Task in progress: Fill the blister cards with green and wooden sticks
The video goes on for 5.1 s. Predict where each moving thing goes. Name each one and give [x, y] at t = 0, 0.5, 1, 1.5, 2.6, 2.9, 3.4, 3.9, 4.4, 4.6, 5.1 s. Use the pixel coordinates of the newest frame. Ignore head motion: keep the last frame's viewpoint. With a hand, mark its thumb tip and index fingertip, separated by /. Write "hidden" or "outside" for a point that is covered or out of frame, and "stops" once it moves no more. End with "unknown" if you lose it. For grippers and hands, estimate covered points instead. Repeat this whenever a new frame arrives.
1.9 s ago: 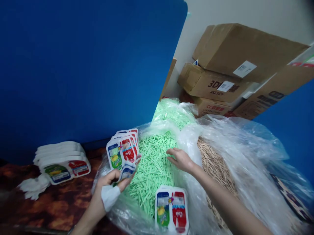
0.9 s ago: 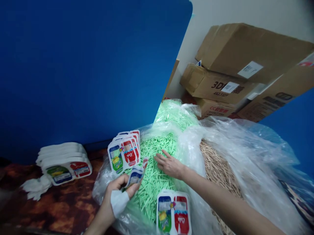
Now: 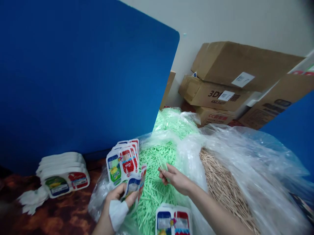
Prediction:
green and red printed blister card: [136, 183] [144, 177] [160, 175] [160, 167] [156, 174] [146, 174] [122, 162] stops
green and red printed blister card: [173, 224] [173, 224] [173, 224] [173, 224] [173, 224] [173, 224] [173, 224] [179, 208] [187, 216] [190, 215] [178, 211]
bunch of green sticks: [164, 170] [171, 162] [187, 157] [166, 164] hidden hidden hidden hidden hidden hidden hidden
left hand: [136, 190]/[135, 192] [144, 186]/[140, 192] [159, 184]/[155, 190] [159, 179]/[158, 184] [155, 175]/[150, 173] [143, 173]/[142, 169] [118, 159]/[107, 149] [156, 198]/[151, 175] [188, 217]/[182, 217] [188, 218]/[179, 221] [183, 215]/[176, 213]
right hand: [161, 166]/[162, 173] [169, 161]/[166, 162] [182, 159]/[175, 158] [169, 166]/[167, 152] [168, 166]/[167, 168] [161, 170]/[159, 167] [176, 219]/[178, 207] [184, 194]/[183, 196] [187, 195]/[185, 196] [188, 199]/[189, 208] [231, 187]/[229, 188]

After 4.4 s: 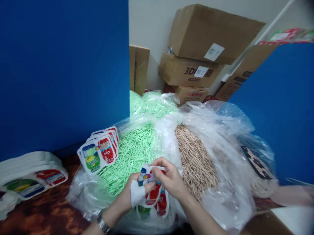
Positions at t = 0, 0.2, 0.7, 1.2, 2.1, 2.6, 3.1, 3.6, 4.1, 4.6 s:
green and red printed blister card: [150, 184] [154, 183] [149, 182] [150, 185] [159, 171] [196, 164] [184, 168] [169, 174] stops
bunch of wooden sticks: hidden hidden hidden hidden [199, 169] [201, 181] [204, 168] [183, 160] [202, 162] [202, 153]
left hand: [156, 184]/[152, 185] [156, 185]/[149, 189] [154, 184]/[151, 184] [156, 185]/[152, 187] [161, 170]/[158, 165] [191, 161]/[189, 156] [182, 164]/[177, 160] [171, 173]/[166, 168] [175, 175]/[172, 176] [173, 177]/[170, 179]
right hand: [153, 168]/[154, 169] [154, 170]/[157, 177] [198, 153]/[197, 154] [188, 154]/[189, 150] [193, 159]/[192, 166] [196, 168]/[194, 173] [199, 162]/[196, 167] [187, 163]/[183, 163] [201, 153]/[193, 154] [194, 153]/[189, 153]

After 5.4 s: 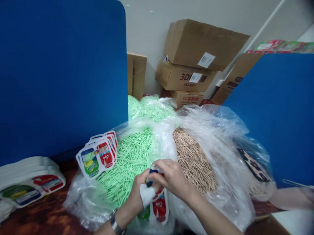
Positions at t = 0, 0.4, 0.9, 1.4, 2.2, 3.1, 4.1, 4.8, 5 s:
green and red printed blister card: [155, 175] [138, 191] [139, 190] [141, 198] [140, 190] [139, 165] [130, 163] [101, 157] [98, 157]
bunch of green sticks: hidden hidden hidden hidden [138, 146] [152, 142] hidden hidden hidden
left hand: [159, 181]/[156, 182] [139, 195]/[138, 193] [131, 204]/[119, 208] [133, 210]/[124, 214] [134, 197]/[125, 204] [134, 175]/[131, 181] [113, 164]/[116, 170] [97, 159]/[95, 158] [91, 156]/[79, 151]
right hand: [150, 174]/[153, 170] [137, 186]/[146, 188] [139, 163]/[139, 162] [137, 163]/[138, 163] [138, 149]/[142, 152] [148, 144]/[139, 147] [138, 153]/[137, 156] [147, 183]/[147, 175] [156, 188]/[159, 181]

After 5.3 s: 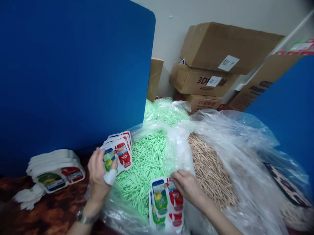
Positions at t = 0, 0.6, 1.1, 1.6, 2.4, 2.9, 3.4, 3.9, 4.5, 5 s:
green and red printed blister card: [167, 195] [168, 191] [163, 188] [161, 189] [162, 191] [170, 189] [191, 183] [195, 180] [198, 179] [180, 181]
bunch of wooden sticks: hidden hidden hidden hidden [213, 172] [217, 174] [227, 167] [217, 172] hidden hidden
left hand: [117, 162]/[108, 151] [170, 194]/[168, 184] [171, 194]/[165, 200] [168, 194]/[164, 202] [170, 196]/[168, 200] [176, 194]/[170, 201] [191, 186]/[186, 195] [195, 185]/[192, 191] [198, 181]/[193, 187] [185, 181]/[181, 181]
right hand: [173, 178]/[173, 181] [171, 175]/[171, 180] [191, 179]/[184, 170] [202, 174]/[201, 171] [215, 161]/[210, 164] [218, 158]/[216, 162] [235, 156]/[225, 156] [220, 171]/[210, 170] [210, 177]/[202, 161] [191, 175]/[189, 170]

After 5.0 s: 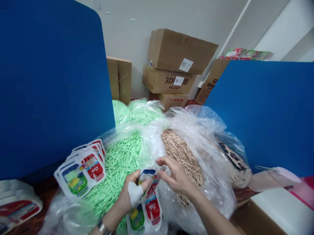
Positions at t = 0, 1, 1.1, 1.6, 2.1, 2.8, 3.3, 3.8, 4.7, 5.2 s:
green and red printed blister card: [148, 181] [137, 202] [138, 202] [137, 197] [133, 192] [132, 196] [127, 196] [133, 198] [128, 188] [129, 177]
bunch of green sticks: hidden hidden hidden hidden [128, 146] [126, 158] [128, 151] [130, 155] [137, 157] [137, 155]
left hand: [153, 179]/[151, 180] [133, 214]/[127, 218] [133, 214]/[127, 217] [134, 208]/[127, 212] [131, 201]/[121, 209] [129, 204]/[118, 212] [125, 205]/[117, 213] [128, 208]/[119, 217] [126, 196]/[121, 203] [126, 185]/[124, 190]
right hand: [157, 171]/[156, 167] [136, 150]/[133, 151] [135, 151]/[132, 152] [129, 152]/[128, 153] [127, 146]/[127, 146] [125, 162]/[125, 157] [125, 147]/[125, 151] [126, 156]/[130, 157] [132, 144]/[133, 147] [137, 153]/[132, 156]

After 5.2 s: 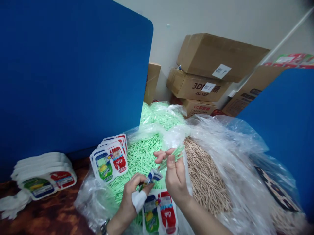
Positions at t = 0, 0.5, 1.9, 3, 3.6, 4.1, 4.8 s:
green and red printed blister card: [154, 177] [150, 174] [126, 170] [132, 176] [108, 162] [112, 162] [112, 162]
green and red printed blister card: [159, 211] [159, 211] [159, 211] [159, 211] [159, 211] [162, 188] [156, 199]
bunch of green sticks: [171, 157] [159, 165] hidden hidden hidden hidden hidden
left hand: [150, 183]/[148, 188] [150, 180]/[147, 184] [130, 175]/[130, 171] [136, 179]/[137, 178] [105, 162]/[88, 152] [141, 185]/[135, 167] [162, 201]/[152, 207]
right hand: [171, 156]/[164, 157] [157, 167]/[152, 161] [144, 166]/[145, 164] [143, 171]/[137, 165] [165, 204]/[167, 193] [168, 177]/[169, 181] [160, 184]/[164, 192]

